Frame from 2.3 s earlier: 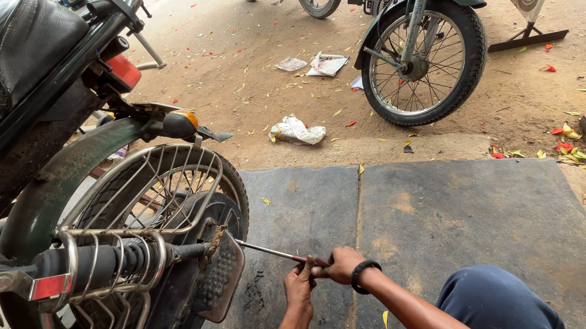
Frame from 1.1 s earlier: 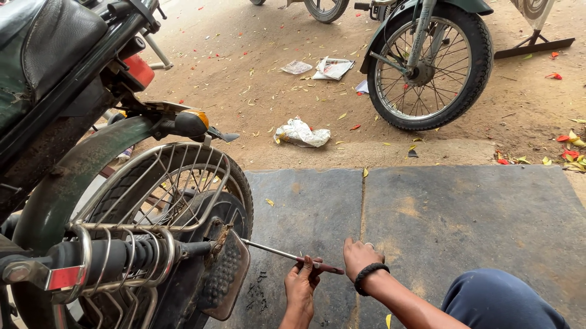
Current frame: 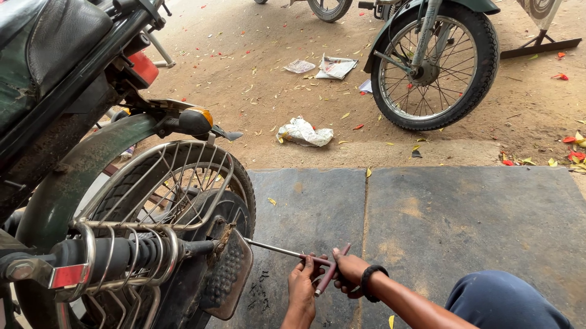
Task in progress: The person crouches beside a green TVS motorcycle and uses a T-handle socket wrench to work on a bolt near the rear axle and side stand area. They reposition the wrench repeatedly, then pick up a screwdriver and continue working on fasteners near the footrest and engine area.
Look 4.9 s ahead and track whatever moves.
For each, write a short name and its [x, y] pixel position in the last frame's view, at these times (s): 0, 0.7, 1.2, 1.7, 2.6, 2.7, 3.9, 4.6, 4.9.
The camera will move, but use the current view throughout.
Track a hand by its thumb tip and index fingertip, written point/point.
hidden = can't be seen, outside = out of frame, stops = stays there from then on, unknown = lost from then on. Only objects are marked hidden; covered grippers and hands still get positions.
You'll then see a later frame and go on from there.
T-handle socket wrench with maroon grip: [302, 257] [300, 257] [301, 256] [304, 258] [298, 262] [298, 261] [298, 261] [294, 261] [290, 258]
left hand: [309, 256]/[318, 255] [311, 257]/[317, 258] [311, 257]/[318, 263] [314, 261]/[324, 268] [295, 263]/[314, 266] [293, 266]/[314, 265] [277, 296]/[295, 286] [300, 275]/[315, 270] [304, 253]/[316, 255]
right hand: [336, 248]/[337, 277] [337, 277]/[340, 265] [326, 254]/[335, 269] [330, 246]/[337, 278] [306, 264]/[332, 272] [306, 263]/[332, 272] [302, 263]/[325, 278] [299, 260]/[327, 274] [311, 260]/[316, 275]

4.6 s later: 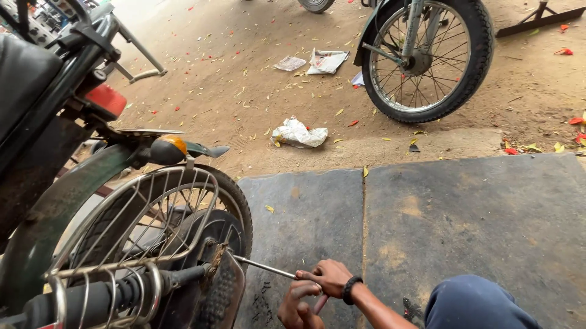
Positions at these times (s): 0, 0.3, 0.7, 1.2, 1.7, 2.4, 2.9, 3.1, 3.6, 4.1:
T-handle socket wrench with maroon grip: [293, 276] [288, 274] [290, 286] [287, 280] [292, 276] [296, 276] [293, 275] [291, 277] [300, 253] [269, 276]
left hand: [297, 298]/[314, 289] [301, 274]/[314, 272] [306, 293]/[317, 294] [319, 268]/[321, 277] [337, 243]/[334, 251] [343, 237]/[340, 246] [351, 225]/[340, 241] [329, 231]/[338, 241] [270, 285]/[264, 278] [244, 276]/[256, 257]
right hand: [298, 274]/[328, 288] [311, 271]/[318, 287] [322, 296]/[317, 282] [321, 285]/[318, 285] [328, 286]/[324, 277] [328, 285]/[324, 278] [329, 282]/[324, 282] [323, 282]/[324, 276] [334, 269]/[337, 264] [302, 286]/[309, 284]

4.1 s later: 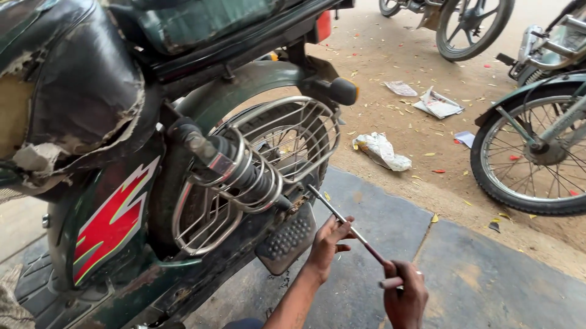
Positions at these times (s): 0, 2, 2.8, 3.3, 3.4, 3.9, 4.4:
left hand: [349, 224]/[353, 219] [465, 245]/[441, 236] [495, 258]/[456, 247] [506, 251]/[463, 236] [511, 244]/[469, 230] [520, 234]/[474, 224] [525, 235]/[475, 224]
right hand: [385, 264]/[390, 266] [398, 306]/[400, 295] [402, 274]/[397, 267] [403, 274]/[397, 264] [404, 273]/[395, 268] [407, 270]/[396, 266] [400, 272]/[392, 268]

